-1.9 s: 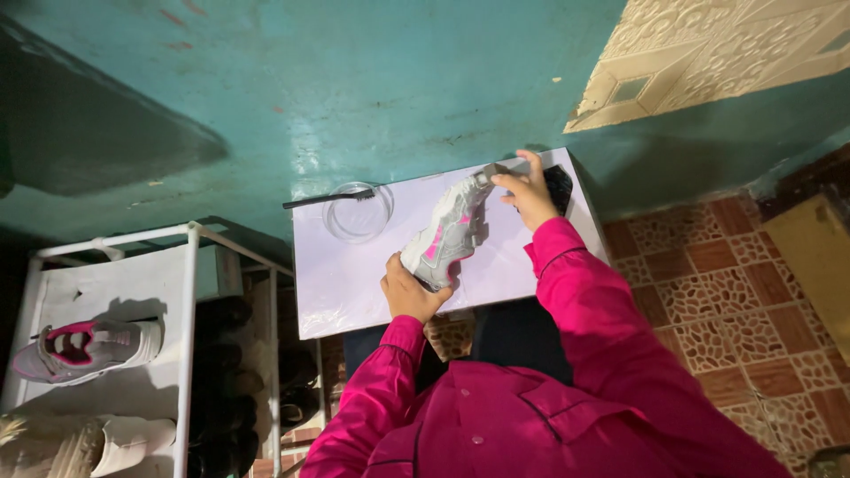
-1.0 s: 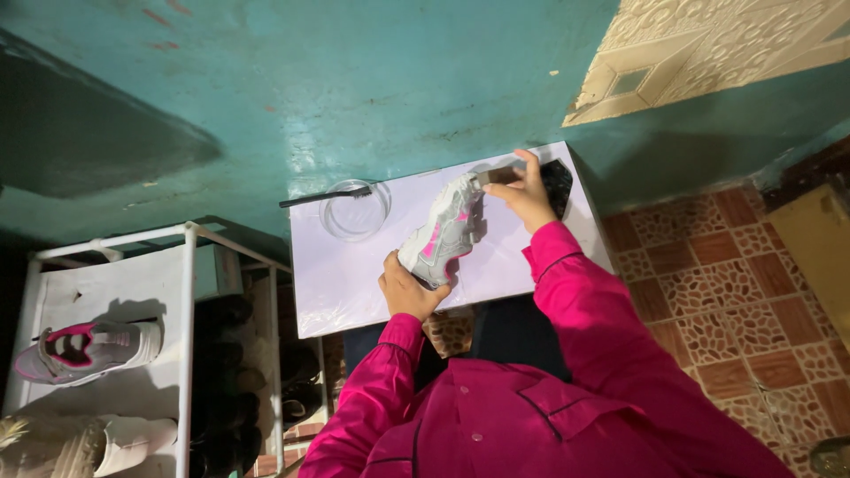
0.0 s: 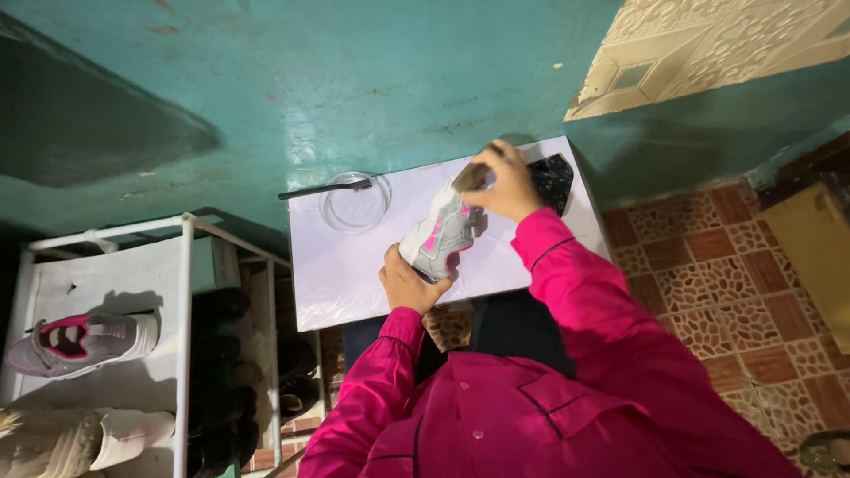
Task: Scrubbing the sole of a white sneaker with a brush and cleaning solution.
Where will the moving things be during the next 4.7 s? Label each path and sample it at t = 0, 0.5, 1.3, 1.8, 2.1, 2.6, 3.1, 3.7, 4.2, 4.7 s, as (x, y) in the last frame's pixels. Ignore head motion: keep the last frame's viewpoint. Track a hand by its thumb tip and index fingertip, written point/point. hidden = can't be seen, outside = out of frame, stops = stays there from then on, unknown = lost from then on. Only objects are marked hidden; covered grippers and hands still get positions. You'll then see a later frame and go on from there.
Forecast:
wooden scrub brush: (471, 174) (471, 180) (482, 176) (476, 181) (486, 165) (508, 162) (506, 166) (497, 167) (479, 177) (470, 189)
right hand: (466, 196)/(474, 163) (458, 201)/(472, 168) (474, 192)/(485, 169) (467, 197)/(480, 168) (473, 175)/(491, 157) (494, 163)/(504, 154) (495, 170)/(506, 159) (485, 183)/(501, 159) (474, 196)/(484, 166) (462, 208)/(467, 179)

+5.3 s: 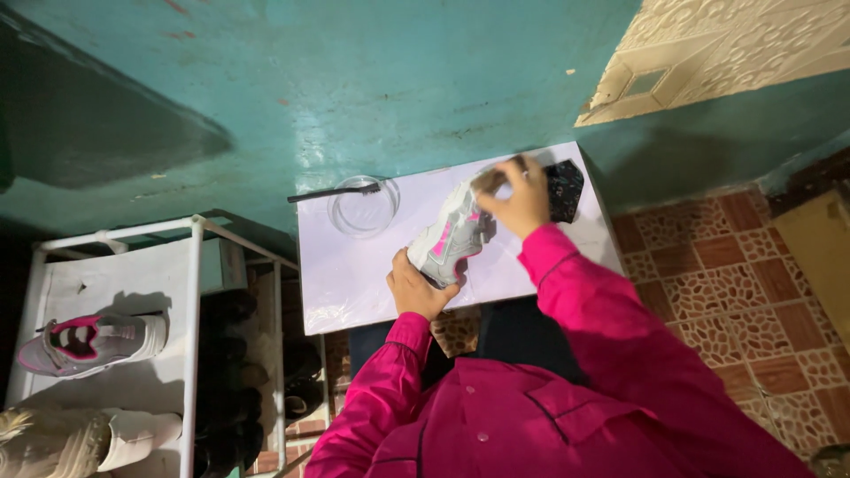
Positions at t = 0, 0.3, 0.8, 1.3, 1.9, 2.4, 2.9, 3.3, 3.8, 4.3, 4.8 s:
wooden scrub brush: (491, 179) (491, 179) (471, 219) (457, 240) (474, 225) (468, 244) (474, 240) (472, 225) (521, 171) stops
right hand: (481, 196)/(495, 171) (484, 196)/(497, 166) (455, 237)/(458, 215) (451, 265)/(447, 235) (465, 257)/(468, 219) (461, 275)/(465, 238) (466, 273)/(472, 237) (461, 255)/(467, 218) (514, 174)/(523, 160) (512, 179)/(526, 164) (510, 186)/(526, 164)

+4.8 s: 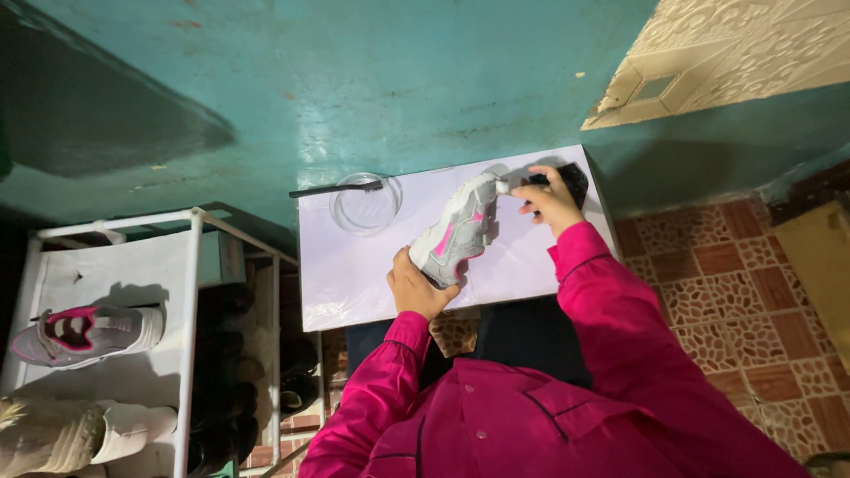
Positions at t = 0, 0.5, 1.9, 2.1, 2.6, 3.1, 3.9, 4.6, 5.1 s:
wooden scrub brush: (522, 179) (518, 179) (474, 210) (474, 209) (483, 211) (467, 245) (474, 257) (484, 206) (471, 231)
right hand: (513, 190)/(529, 169) (507, 194)/(524, 168) (464, 234)/(466, 211) (467, 232)/(467, 209) (477, 236)/(480, 206) (461, 273)/(456, 249) (470, 277)/(466, 271) (474, 230)/(484, 200) (459, 260)/(463, 230)

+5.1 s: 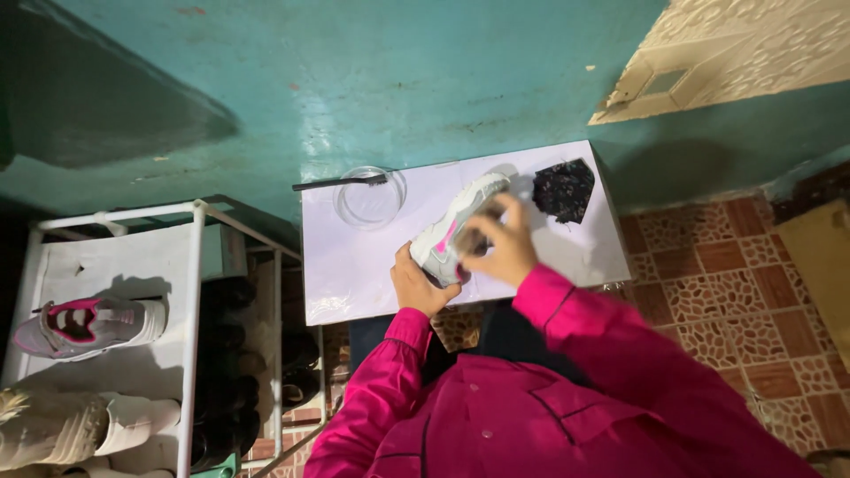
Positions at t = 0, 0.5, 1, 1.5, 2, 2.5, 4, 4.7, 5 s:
wooden scrub brush: (477, 227) (481, 222) (493, 196) (503, 190) (468, 239) (464, 248) (487, 203) (512, 186) (498, 193)
right hand: (465, 256)/(469, 226) (466, 254)/(472, 223) (480, 220)/(494, 190) (489, 207)/(506, 181) (460, 267)/(458, 239) (452, 281)/(452, 250) (474, 229)/(483, 196) (497, 207)/(524, 162) (482, 218)/(505, 166)

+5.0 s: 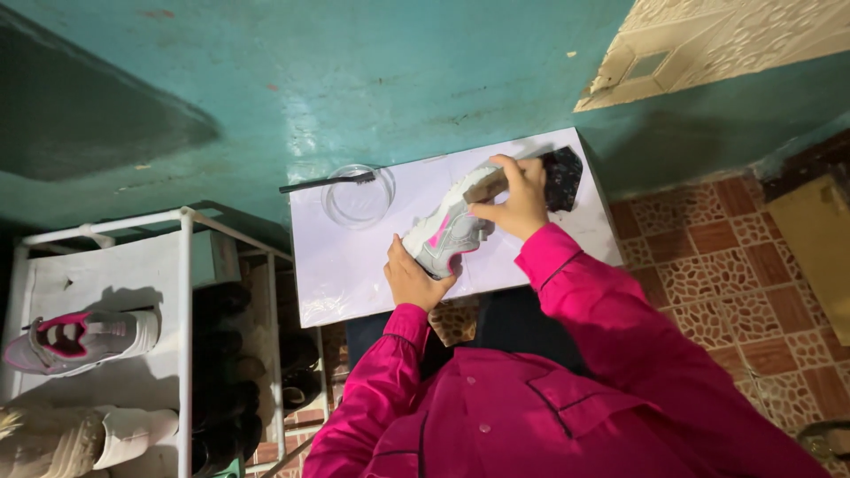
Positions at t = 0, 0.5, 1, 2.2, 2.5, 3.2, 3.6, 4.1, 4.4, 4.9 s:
wooden scrub brush: (487, 186) (520, 169) (515, 183) (520, 200) (511, 199) (511, 219) (505, 216) (499, 225) (503, 228) (522, 214)
right hand: (473, 212)/(492, 159) (501, 179)/(525, 159) (495, 196)/(523, 178) (511, 218)/(530, 188) (504, 214)/(522, 187) (490, 244)/(515, 226) (489, 249)/(510, 224) (491, 249)/(494, 230) (494, 248)/(495, 234) (502, 240)/(520, 213)

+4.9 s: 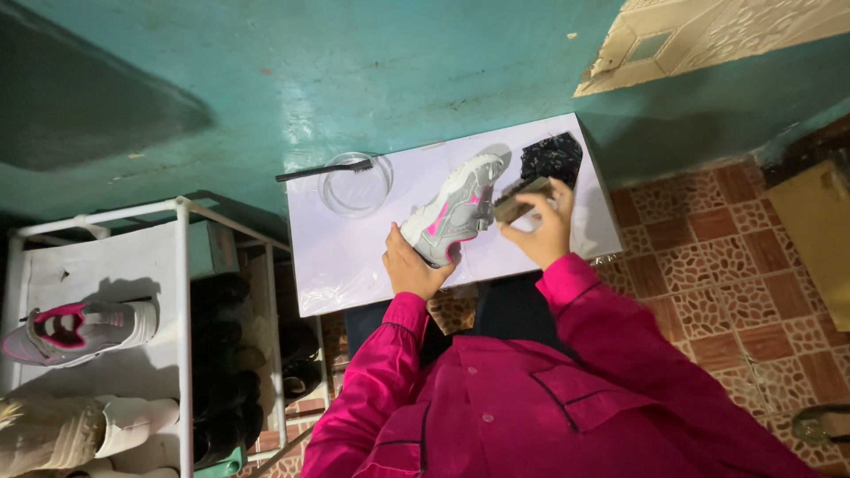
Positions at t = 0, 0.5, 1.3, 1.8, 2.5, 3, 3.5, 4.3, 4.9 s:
wooden scrub brush: (521, 199) (482, 199) (509, 168) (476, 209) (492, 179) (509, 178) (515, 207) stops
clear plastic bowl: (355, 183) (355, 183) (355, 183) (355, 183) (355, 183) (355, 183) (356, 185) (394, 176) (397, 175)
black toothbrush: (324, 170) (324, 170) (324, 170) (324, 170) (324, 170) (324, 170) (324, 170) (364, 160) (369, 158)
left hand: (453, 263)/(392, 221) (450, 262)/(390, 220) (452, 261)/(390, 221) (450, 264)/(390, 221) (451, 261)/(391, 220) (450, 268)/(388, 220) (306, 198)/(312, 194) (344, 187)/(347, 184) (452, 279)/(382, 222)
right hand: (501, 226)/(518, 199) (466, 231)/(491, 193) (492, 193)/(526, 152) (469, 242)/(483, 194) (480, 207)/(508, 156) (491, 201)/(526, 155) (504, 223)/(547, 189) (503, 225)/(541, 191) (502, 226)/(540, 191)

